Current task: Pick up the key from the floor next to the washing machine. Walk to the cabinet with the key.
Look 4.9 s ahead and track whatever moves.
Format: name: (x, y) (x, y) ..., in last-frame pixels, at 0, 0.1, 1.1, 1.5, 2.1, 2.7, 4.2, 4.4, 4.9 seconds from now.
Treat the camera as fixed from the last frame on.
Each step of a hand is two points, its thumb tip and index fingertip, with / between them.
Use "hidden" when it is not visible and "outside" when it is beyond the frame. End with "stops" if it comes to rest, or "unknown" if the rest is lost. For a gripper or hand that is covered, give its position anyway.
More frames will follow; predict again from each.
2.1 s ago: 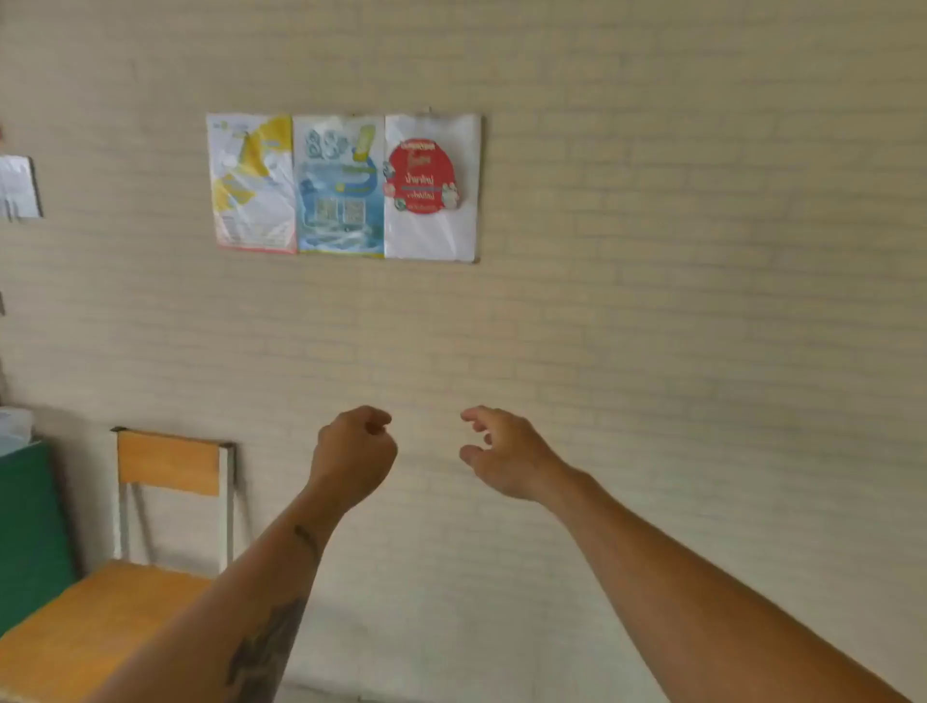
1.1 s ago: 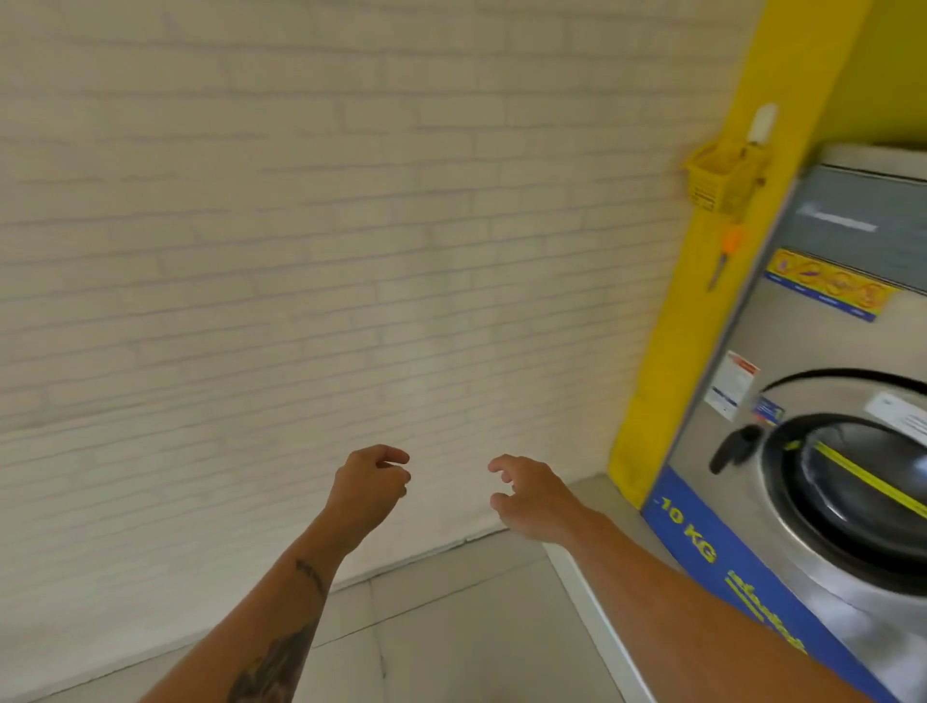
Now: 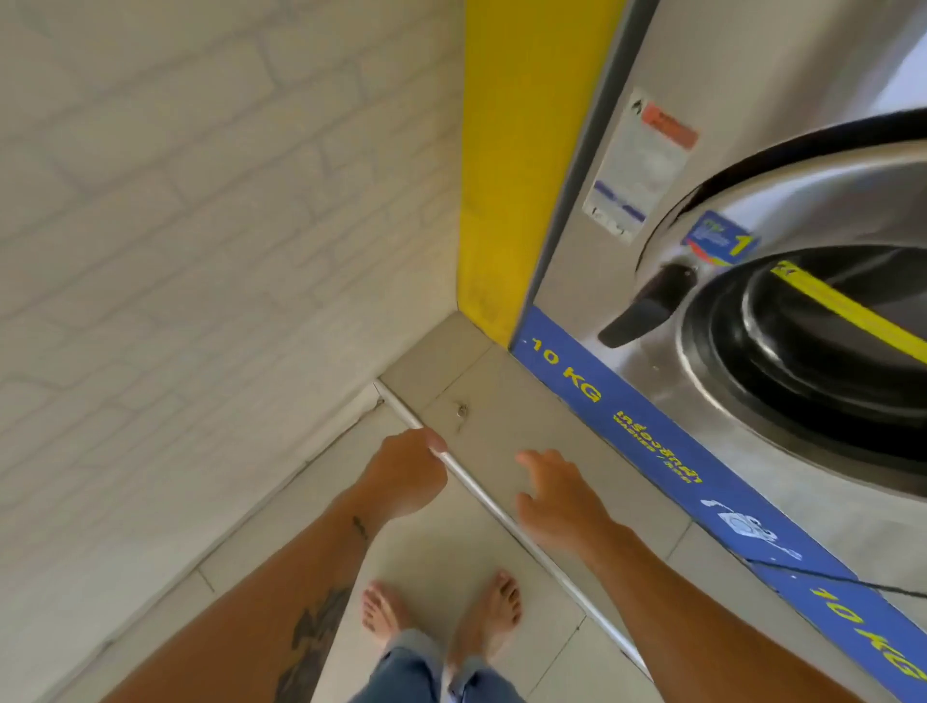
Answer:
small bunch of keys: (462, 415) (462, 415) (457, 409) (455, 407) (421, 386) (293, 425) hidden hidden hidden
left hand: (425, 451)/(449, 440) (433, 439)/(454, 431) (462, 418)/(464, 410) (454, 407)/(459, 403) (418, 383)/(429, 383) (260, 452)/(323, 423) unknown
right hand: (523, 488)/(520, 454) (513, 469)/(514, 442) (492, 433)/(497, 404) (490, 429)/(496, 399) (476, 404)/(481, 365) (434, 428)/(435, 353) unknown

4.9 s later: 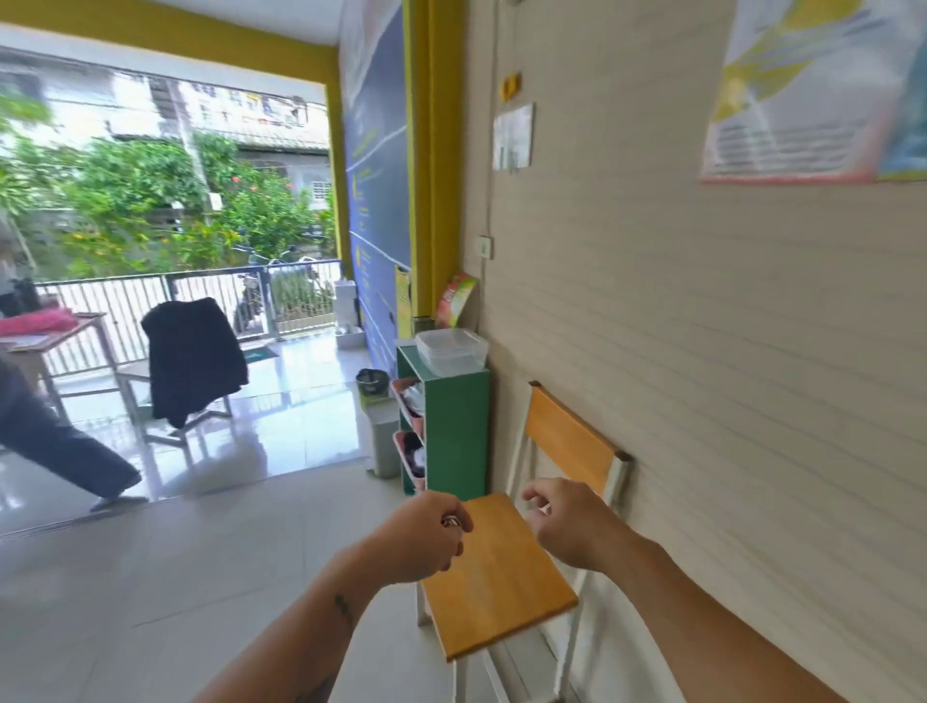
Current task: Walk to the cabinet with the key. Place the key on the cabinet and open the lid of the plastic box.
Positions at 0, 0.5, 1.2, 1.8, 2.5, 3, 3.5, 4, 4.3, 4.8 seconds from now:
small bunch of keys: (452, 520) (333, 390) (359, 316) (399, 322) (422, 345) hidden hidden hidden hidden hidden
left hand: (453, 528)/(472, 536) (329, 392)/(344, 397) (357, 324)/(368, 322) (396, 328)/(403, 323) (416, 344)/(427, 345) (416, 343)/(421, 343) (419, 343)/(425, 341) (419, 344)/(424, 340) (419, 344)/(424, 341) (420, 332)/(428, 330)
right hand: (527, 509)/(522, 490) (388, 386)/(394, 380) (396, 322)/(401, 319) (415, 329)/(424, 324) (417, 336)/(427, 329) stops

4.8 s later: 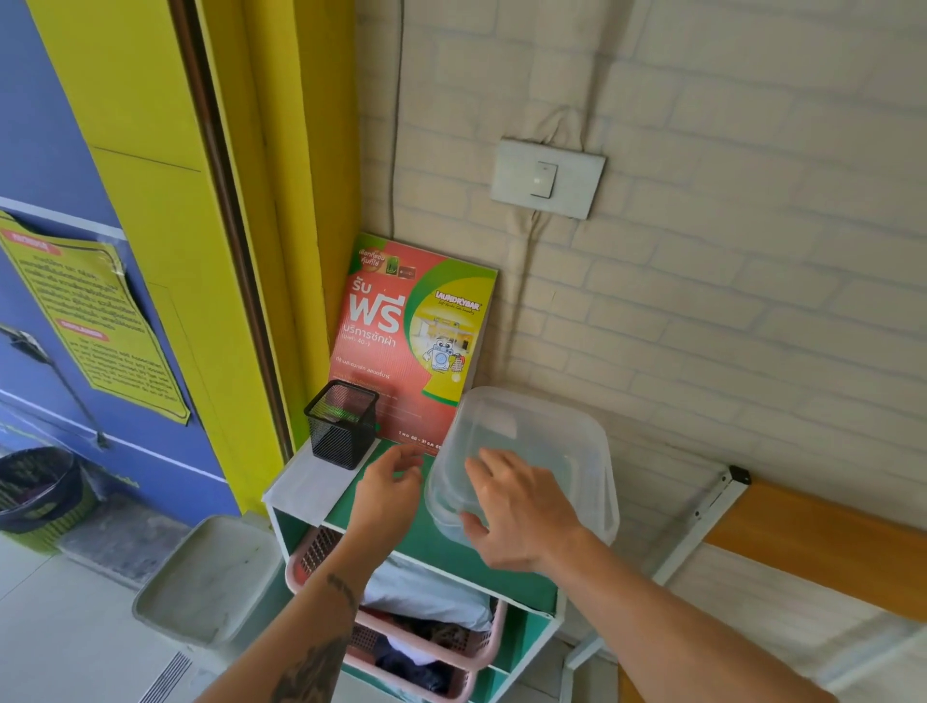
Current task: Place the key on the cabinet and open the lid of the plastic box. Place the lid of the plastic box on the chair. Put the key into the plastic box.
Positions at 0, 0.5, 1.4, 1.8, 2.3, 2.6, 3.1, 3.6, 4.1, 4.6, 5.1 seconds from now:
clear plastic box lid: (524, 467) (522, 465) (564, 465) (709, 569) outside outside outside outside stops
left hand: (414, 473)/(426, 454) (447, 444)/(447, 425) (511, 453)/(497, 416) (702, 580)/(661, 529) outside/(719, 665) outside/(671, 682) outside/(643, 692) (704, 670)/(714, 661) (682, 576)/(689, 555) (443, 486)/(464, 462) (400, 495)/(405, 461)
right hand: (467, 512)/(476, 475) (519, 476)/(530, 429) (627, 479)/(651, 443) (828, 612)/(828, 565) outside outside outside outside/(800, 657) (766, 585)/(747, 529) (608, 512)/(612, 483) (582, 500)/(591, 454)

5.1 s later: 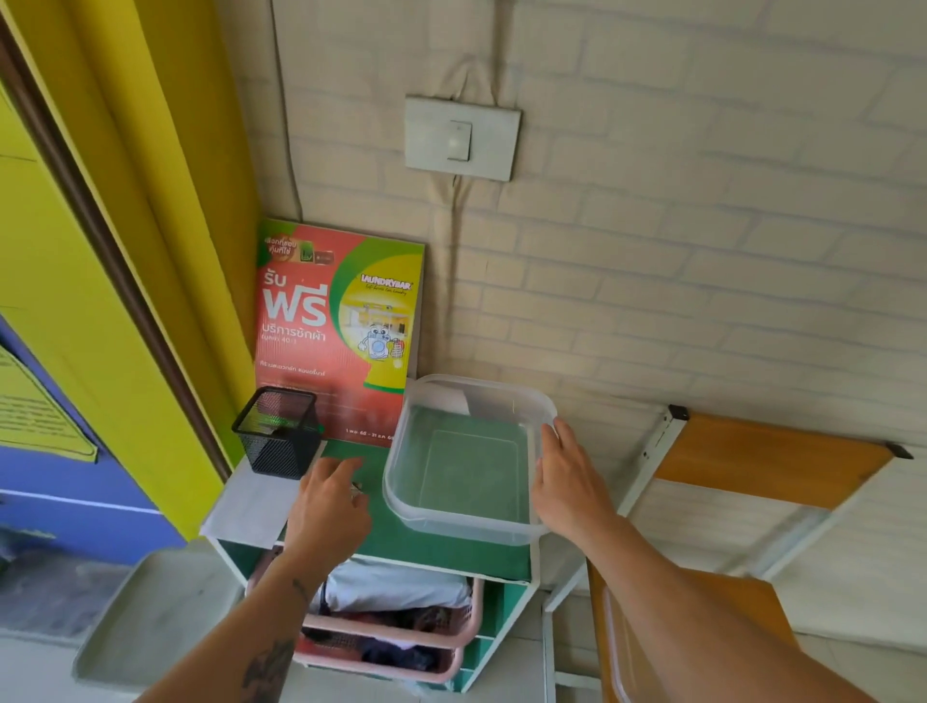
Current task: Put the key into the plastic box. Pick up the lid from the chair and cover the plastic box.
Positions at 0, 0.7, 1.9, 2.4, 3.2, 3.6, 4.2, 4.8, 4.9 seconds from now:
small bunch of keys: hidden (365, 474) (473, 459) (481, 464) stops
clear plastic box lid: (626, 649) (626, 649) (626, 649) (626, 649) (626, 649) (626, 649) (646, 656) (718, 594) (726, 561)
left hand: (356, 497)/(357, 460) (350, 482)/(362, 477) (455, 449)/(469, 424) (462, 439)/(491, 429) (680, 594)/(702, 585) (663, 641)/(668, 619) (649, 666)/(636, 622) (722, 590)/(718, 545) (732, 567)/(731, 521)
right hand: (542, 466)/(544, 420) (542, 484)/(537, 426) (538, 491)/(533, 433) (564, 467)/(560, 420) (775, 626)/(754, 574) (734, 673)/(719, 631) (705, 679)/(705, 643) (811, 615)/(815, 580) (836, 592)/(839, 554)

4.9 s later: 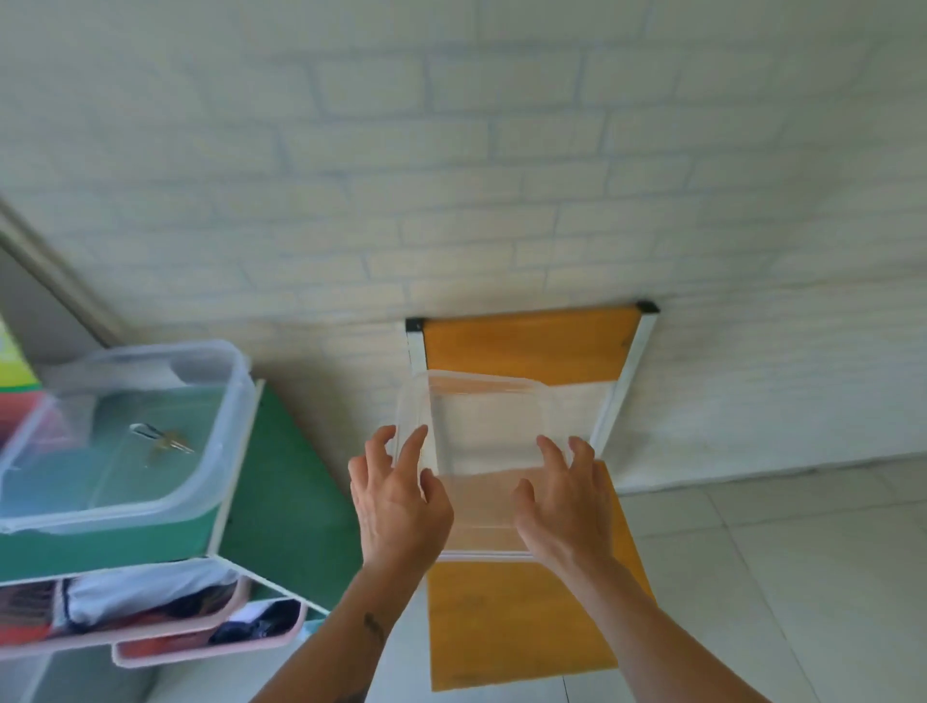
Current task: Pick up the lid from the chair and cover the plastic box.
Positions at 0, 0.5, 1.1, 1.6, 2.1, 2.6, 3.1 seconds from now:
clear plastic box lid: (482, 464) (356, 371) (179, 404) (182, 423) (184, 427) (196, 427) (201, 424)
left hand: (422, 480)/(423, 432) (233, 394)/(226, 339) (24, 420)/(17, 373) (32, 438)/(28, 395) (59, 392)/(66, 342) (104, 407)/(106, 355) (111, 405)/(112, 354)
right hand: (525, 476)/(544, 434) (378, 389)/(396, 339) (133, 418)/(173, 383) (126, 430)/(169, 394) (127, 401)/(164, 346) (138, 411)/(181, 352) (142, 411)/(183, 353)

